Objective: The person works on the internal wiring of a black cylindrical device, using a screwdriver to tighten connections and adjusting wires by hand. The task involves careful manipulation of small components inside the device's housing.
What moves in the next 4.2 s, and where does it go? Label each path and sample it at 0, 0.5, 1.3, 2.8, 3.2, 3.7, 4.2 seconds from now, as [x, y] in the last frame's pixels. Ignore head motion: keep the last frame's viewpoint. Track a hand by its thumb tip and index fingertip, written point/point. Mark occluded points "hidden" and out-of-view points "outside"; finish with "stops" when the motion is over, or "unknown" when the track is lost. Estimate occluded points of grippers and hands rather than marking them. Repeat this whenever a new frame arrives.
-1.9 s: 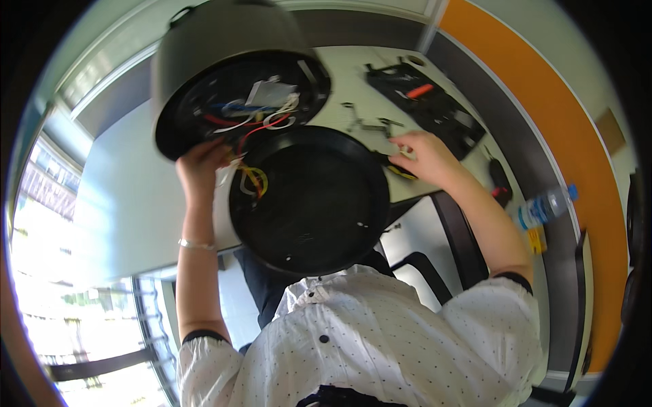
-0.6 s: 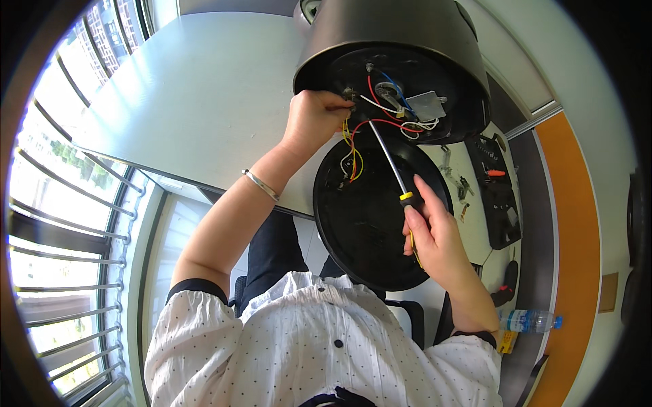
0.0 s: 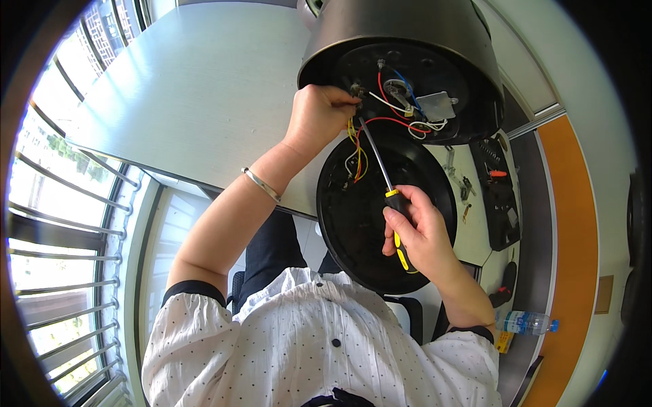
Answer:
black and yellow screwdriver: [392, 193] [391, 192] [382, 192] [381, 192] [383, 190] [382, 191] [395, 220]
bundle of yellow, red and white wires: [357, 146] [356, 146] [355, 144] [341, 146] stops
left hand: [351, 109]/[355, 101] [351, 109]/[355, 101] [351, 109]/[353, 100] [336, 107]/[343, 98] [339, 106]/[344, 99] [342, 107]/[346, 99] [337, 108]/[341, 101]
right hand: [387, 213]/[389, 196] [386, 208]/[386, 194] [397, 192]/[379, 185] [396, 189]/[373, 184] [391, 185]/[378, 190] [379, 196]/[371, 190] [398, 252]/[386, 224]

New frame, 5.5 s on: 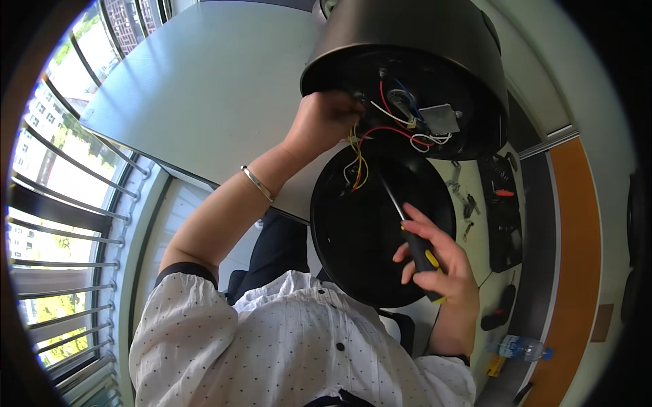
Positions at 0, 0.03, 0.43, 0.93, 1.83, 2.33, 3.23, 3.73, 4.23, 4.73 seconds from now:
black and yellow screwdriver: [407, 228] [412, 230] [392, 212] [378, 201] [368, 199] [385, 194] [375, 196] [378, 197] [367, 195] [374, 196]
bundle of yellow, red and white wires: [357, 156] [357, 155] [361, 155] [361, 156] [359, 153] [358, 155] [350, 147] [349, 148] [347, 145] [343, 146]
left hand: [354, 119]/[359, 111] [354, 119]/[359, 111] [359, 114]/[361, 109] [357, 115]/[361, 109] [357, 118]/[361, 110] [355, 115]/[359, 110] [352, 115]/[354, 107] [349, 115]/[353, 106] [346, 113]/[353, 105] [342, 112]/[349, 105]
right hand: [425, 277]/[407, 226] [422, 281]/[410, 229] [387, 272]/[381, 213] [373, 256]/[364, 200] [354, 255]/[358, 193] [403, 238]/[404, 173] [386, 219]/[385, 181] [391, 205]/[383, 183] [380, 204]/[372, 184] [383, 203]/[368, 187]

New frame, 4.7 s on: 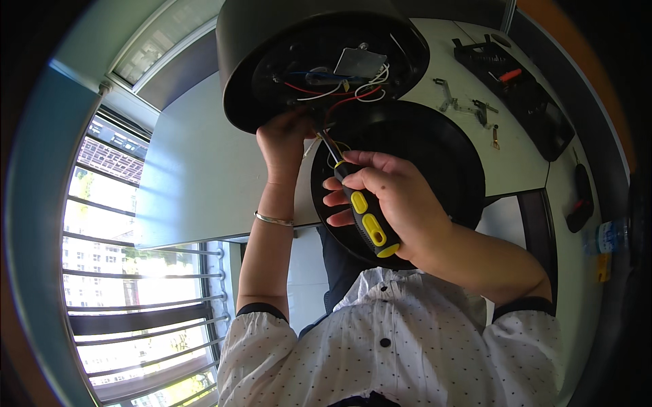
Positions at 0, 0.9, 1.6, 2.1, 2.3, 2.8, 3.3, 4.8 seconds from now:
black and yellow screwdriver: [345, 173] [345, 173] [364, 167] [363, 152] [371, 154] [389, 168] [373, 165] [375, 165]
bundle of yellow, red and white wires: [326, 143] [329, 147] [341, 145] [339, 144] [338, 144] [334, 150] [330, 154] [324, 155]
right hand: [351, 174]/[340, 168] [352, 158]/[341, 176] [362, 178]/[354, 154] [392, 183]/[370, 147] [392, 178]/[382, 157] [396, 180]/[399, 174] [382, 182]/[375, 165] [382, 183]/[379, 173]

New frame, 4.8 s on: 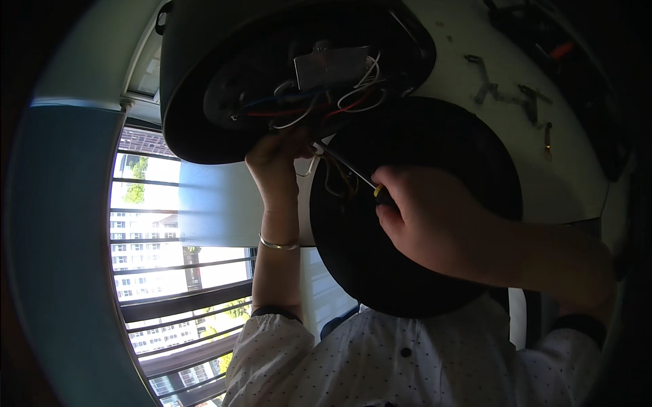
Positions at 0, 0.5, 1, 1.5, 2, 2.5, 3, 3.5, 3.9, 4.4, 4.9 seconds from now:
black and yellow screwdriver: [379, 191] [390, 198] [372, 202] [359, 275] [331, 211] [327, 207] [337, 198] [334, 212] [349, 203] [362, 199] [434, 237]
bundle of yellow, red and white wires: [332, 168] [330, 168] [339, 163] [342, 160] [345, 156] [346, 154] [343, 154] [347, 152] [348, 151] [348, 153] [344, 158]
left hand: [298, 133]/[298, 123] [298, 135]/[297, 123] [306, 129]/[302, 121] [309, 125]/[303, 113] [312, 123]/[310, 114] [313, 122]/[311, 112] [312, 127]/[309, 113] [315, 121]/[306, 109] [317, 123]/[310, 113] [316, 122]/[312, 119] [309, 127]/[302, 119]
right hand: [385, 215]/[385, 200] [392, 220]/[394, 209] [388, 206]/[377, 177] [419, 250]/[405, 197] [372, 191]/[364, 156] [367, 187]/[362, 153] [374, 183]/[370, 149] [372, 195]/[368, 160] [378, 191]/[379, 162] [381, 198]/[387, 172] [462, 239]/[441, 210]

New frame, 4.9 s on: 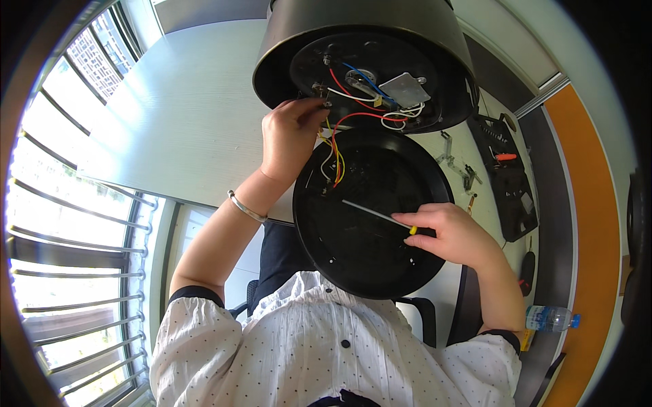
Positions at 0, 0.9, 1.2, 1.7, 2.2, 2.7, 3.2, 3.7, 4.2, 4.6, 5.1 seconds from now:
black and yellow screwdriver: [413, 230] [399, 246] stops
bundle of yellow, red and white wires: [333, 152] [333, 158] [329, 154] [332, 172] [333, 170] [332, 169] [334, 169] [337, 161] [338, 152] [334, 151] [331, 150]
left hand: [321, 112]/[319, 102] [319, 125]/[322, 122] [304, 130]/[307, 128] [308, 147]/[311, 143] [312, 141]/[310, 135] [311, 138]/[309, 136] [312, 137]/[310, 137] [318, 124]/[316, 120] [328, 116]/[324, 114] [326, 112]/[324, 112] [318, 112]/[318, 110]
right hand: [412, 243]/[400, 219] [403, 187]/[398, 165] [368, 149]/[362, 127] [359, 149]/[365, 151] [342, 134]/[350, 130] [347, 139]/[353, 128] [344, 145]/[348, 138] [343, 126]/[337, 120] [346, 135]/[342, 138] [333, 131]/[330, 135] [328, 128]/[326, 126]

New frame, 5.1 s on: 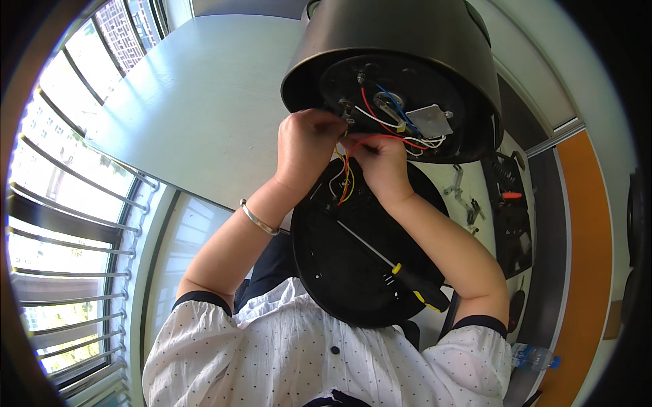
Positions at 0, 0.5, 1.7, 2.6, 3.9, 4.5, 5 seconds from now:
left hand: [339, 126]/[339, 123] [341, 126]/[337, 124] [341, 127]/[338, 117] [342, 126]/[348, 115] [344, 125]/[350, 116] [345, 125]/[342, 115] [345, 128]/[341, 114]

